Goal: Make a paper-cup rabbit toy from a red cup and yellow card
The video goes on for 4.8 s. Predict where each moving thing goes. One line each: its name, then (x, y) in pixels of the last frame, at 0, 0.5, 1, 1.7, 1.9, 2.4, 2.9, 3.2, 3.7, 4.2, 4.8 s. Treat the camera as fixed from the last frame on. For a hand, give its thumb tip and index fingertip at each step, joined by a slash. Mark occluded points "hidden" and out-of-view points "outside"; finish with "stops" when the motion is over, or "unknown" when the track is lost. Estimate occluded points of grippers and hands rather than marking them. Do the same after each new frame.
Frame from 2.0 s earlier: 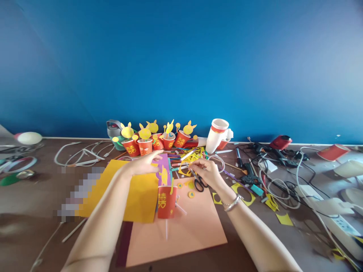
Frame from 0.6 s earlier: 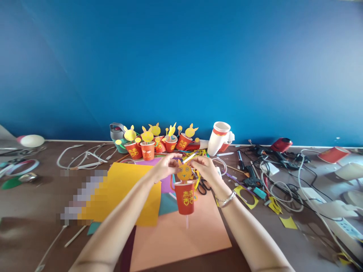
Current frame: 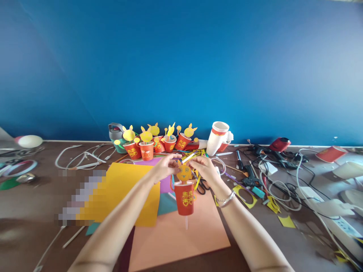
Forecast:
red paper cup with yellow rabbit head: (184, 194) (184, 194) (184, 194) (184, 195) (185, 195) (186, 196) (186, 194) (186, 194) (186, 194) (188, 191) (186, 184)
left hand: (183, 171)/(182, 158) (183, 170)/(182, 157) (184, 170)/(182, 157) (183, 170)/(182, 157) (184, 171)/(183, 157) (185, 172)/(184, 159) (184, 171)/(183, 157) (186, 171)/(185, 159) (186, 169)/(181, 169) (187, 171)/(183, 171) (186, 167)/(180, 167)
right hand: (189, 162)/(187, 165) (189, 162)/(186, 165) (188, 163)/(186, 164) (188, 163)/(187, 164) (187, 166)/(187, 163) (188, 167)/(187, 157) (186, 164)/(185, 167) (185, 165)/(187, 170) (190, 160)/(187, 167) (188, 162)/(193, 168) (192, 168)/(190, 165)

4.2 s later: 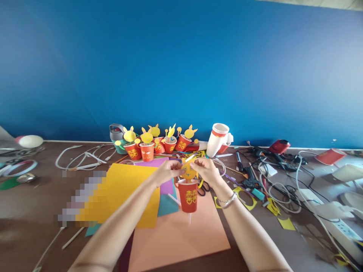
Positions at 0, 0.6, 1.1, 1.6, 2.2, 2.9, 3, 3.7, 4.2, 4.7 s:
red paper cup with yellow rabbit head: (188, 193) (186, 185) (180, 180) (178, 182) (179, 183) (182, 190) (182, 190) (180, 185) (180, 185) (178, 190)
small yellow card circle: hidden hidden hidden hidden (189, 185) (193, 172) (191, 171) (183, 166) hidden hidden
left hand: (188, 172)/(184, 172) (186, 168)/(181, 168) (180, 162)/(178, 161) (177, 169)/(175, 169) (182, 164)/(180, 168) (190, 180)/(191, 178) (191, 181)/(192, 178) (188, 169)/(188, 171) (186, 167)/(185, 168) (185, 173)/(187, 175)
right hand: (188, 163)/(194, 169) (193, 169)/(191, 166) (189, 178)/(188, 174) (195, 200)/(196, 198) (195, 202)/(192, 196) (193, 183)/(189, 174) (190, 180)/(188, 168) (216, 180)/(218, 175) (215, 179)/(218, 176) (222, 161)/(218, 164)

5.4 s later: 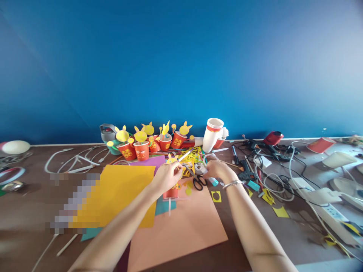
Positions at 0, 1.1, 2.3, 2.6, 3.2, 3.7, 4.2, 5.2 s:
white roll of tape: (210, 160) (189, 157) (190, 155) (189, 154) (187, 155) (183, 158) (187, 161) (186, 156)
right hand: (205, 177)/(209, 174) (191, 159)/(186, 155) (190, 166)/(192, 170) (189, 164)/(188, 171) (187, 164)/(180, 166) (184, 164)/(181, 172) (184, 163)/(187, 174) (192, 157)/(190, 164)

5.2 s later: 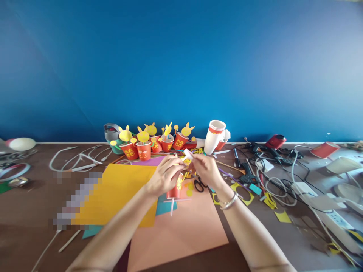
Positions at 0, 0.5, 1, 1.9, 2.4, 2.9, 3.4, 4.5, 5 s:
white roll of tape: (189, 156) (212, 162) (216, 167) stops
left hand: (180, 168)/(186, 168) (182, 163)/(180, 163) (186, 165)/(185, 165) (185, 162)/(187, 161) (184, 161)/(184, 163) (189, 165)/(188, 167) (188, 167)/(186, 168) (184, 166)/(184, 168) (184, 167)/(184, 170)
right hand: (194, 158)/(191, 165) (211, 164)/(208, 166) (192, 160)/(191, 164) (188, 160)/(188, 163) (187, 160)/(190, 162) (186, 161)/(187, 169) (187, 161)/(187, 168) (186, 164)/(184, 167) (187, 164)/(183, 167)

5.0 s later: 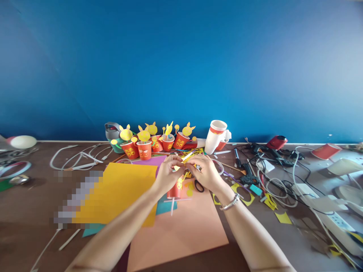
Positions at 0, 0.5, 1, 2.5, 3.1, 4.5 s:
red paper cup with yellow rabbit head: (175, 187) (175, 187) (176, 185) (175, 182) (180, 170) (182, 172)
small yellow card circle: (183, 164) (185, 164) (185, 162) (195, 156) (197, 155) (198, 153)
left hand: (184, 167)/(185, 169) (186, 166)/(185, 168) (183, 164)/(184, 164) (182, 179)/(173, 155) (186, 168)/(168, 145) (188, 172)/(173, 146)
right hand: (187, 164)/(184, 167) (198, 155)/(196, 159) (190, 163)/(188, 161) (195, 157)/(194, 156) (197, 153)/(198, 155) (200, 155)/(200, 149)

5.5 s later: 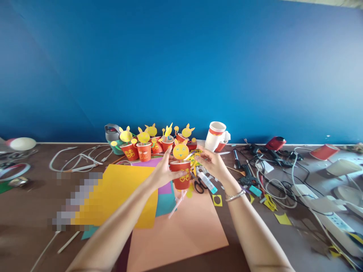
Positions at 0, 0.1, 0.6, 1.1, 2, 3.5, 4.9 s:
red paper cup with yellow rabbit head: (181, 172) (181, 171) (173, 174) (171, 173) (174, 161) stops
white roll of tape: hidden hidden (214, 168) (214, 168) (214, 168) (193, 155) (191, 159)
small yellow card circle: (194, 156) (194, 157) (190, 180) (181, 179) (187, 164) (187, 165) (181, 166)
left hand: (186, 172)/(171, 146) (185, 172)/(171, 146) (179, 171)/(165, 148) (174, 171)/(165, 150) (187, 167)/(184, 168) (187, 177)/(190, 179) (183, 172)/(184, 175)
right hand: (196, 157)/(195, 149) (197, 156)/(194, 150) (192, 184)/(190, 187) (181, 188)/(181, 186) (189, 163)/(188, 166) (192, 163)/(194, 168) (198, 159)/(198, 164)

